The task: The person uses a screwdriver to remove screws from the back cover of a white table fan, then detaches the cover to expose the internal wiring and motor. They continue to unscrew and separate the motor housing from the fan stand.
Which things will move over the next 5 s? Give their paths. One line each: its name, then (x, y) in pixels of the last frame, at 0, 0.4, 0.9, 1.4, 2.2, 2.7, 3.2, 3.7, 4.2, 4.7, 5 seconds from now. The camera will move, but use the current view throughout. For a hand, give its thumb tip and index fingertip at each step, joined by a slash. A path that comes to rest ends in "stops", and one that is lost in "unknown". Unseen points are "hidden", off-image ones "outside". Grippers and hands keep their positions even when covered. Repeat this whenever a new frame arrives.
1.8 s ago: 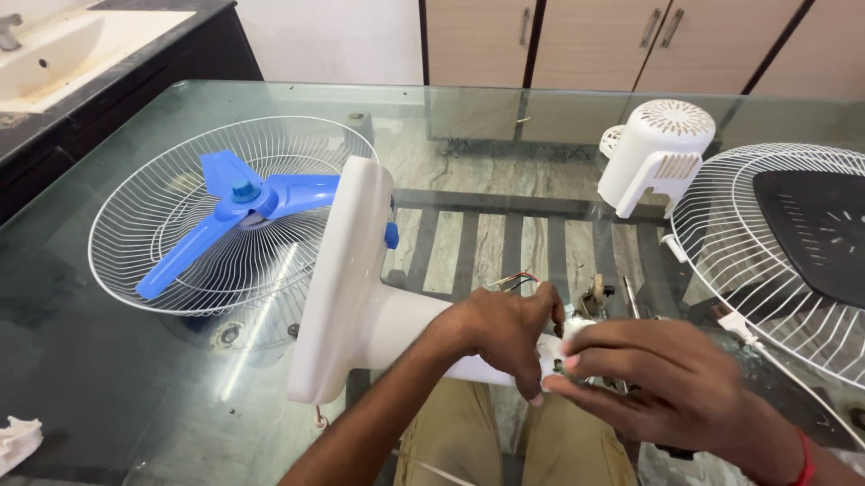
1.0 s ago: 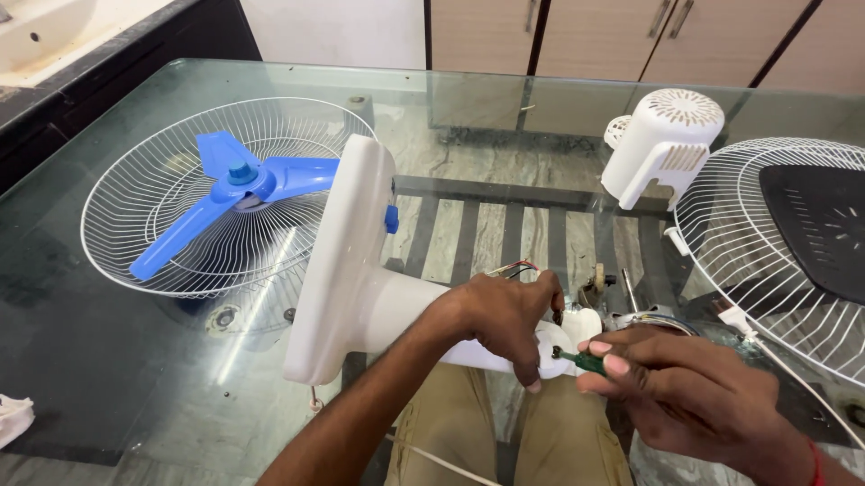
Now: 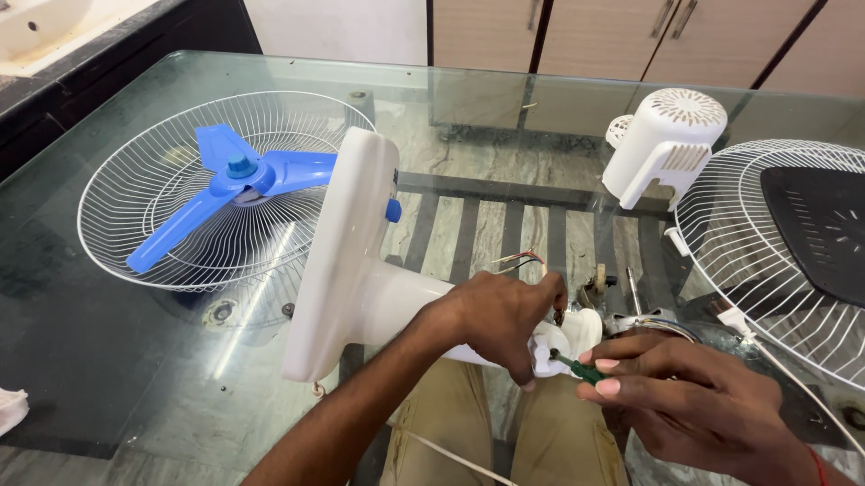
green-handled screwdriver: (589, 374) (588, 376) (592, 375) (593, 380) (601, 364) (600, 355) (609, 352) (600, 366) (602, 362) (593, 359) (603, 358)
left hand: (524, 389)/(548, 302) (524, 389)/(548, 302) (525, 389)/(548, 302) (524, 389)/(547, 304) (508, 397)/(540, 288) (497, 390)/(537, 309) (493, 387)/(539, 317) (495, 377)/(541, 318) (494, 379)/(540, 319) (497, 380)/(545, 321) (497, 376)/(548, 317)
right hand: (608, 402)/(600, 374) (611, 392)/(606, 377) (592, 405)/(602, 370) (615, 398)/(612, 367) (591, 389)/(631, 374) (584, 369)/(626, 356) (582, 367)/(634, 353) (590, 399)/(613, 360) (608, 385)/(637, 375) (603, 356)/(620, 369) (667, 357)/(659, 382)

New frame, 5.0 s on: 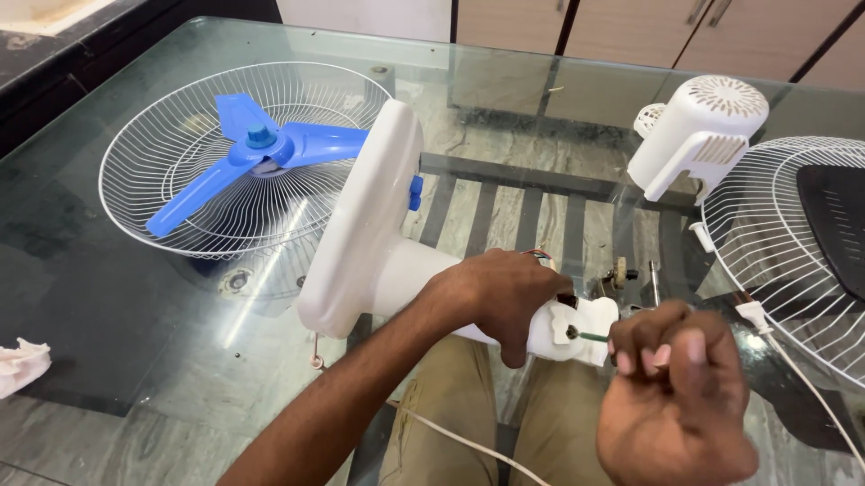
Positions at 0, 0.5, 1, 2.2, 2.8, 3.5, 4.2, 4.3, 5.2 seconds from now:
green-handled screwdriver: (616, 342) (616, 336) (612, 324) (607, 330) (609, 330) (609, 328) (610, 339) stops
right hand: (684, 344)/(673, 369) (652, 332)/(662, 388) (650, 319)/(676, 361) (607, 363)/(661, 353) (697, 303)/(645, 356) (677, 279)/(641, 349) (609, 354)/(655, 390) (596, 357)/(658, 372) (622, 328)/(646, 373)

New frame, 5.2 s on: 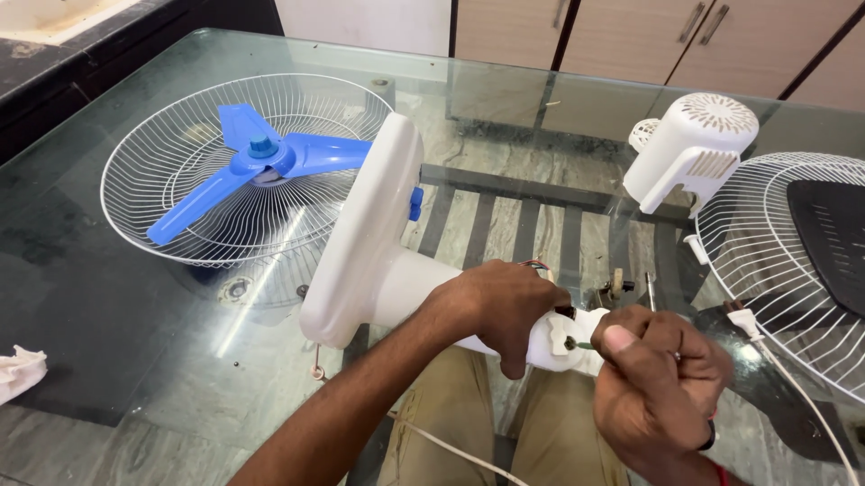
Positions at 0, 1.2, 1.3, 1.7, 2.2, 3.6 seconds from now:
right hand: (625, 342)/(650, 387) (628, 351)/(651, 393) (620, 355)/(660, 391) (651, 346)/(665, 368) (615, 352)/(641, 388) (619, 357)/(645, 402)

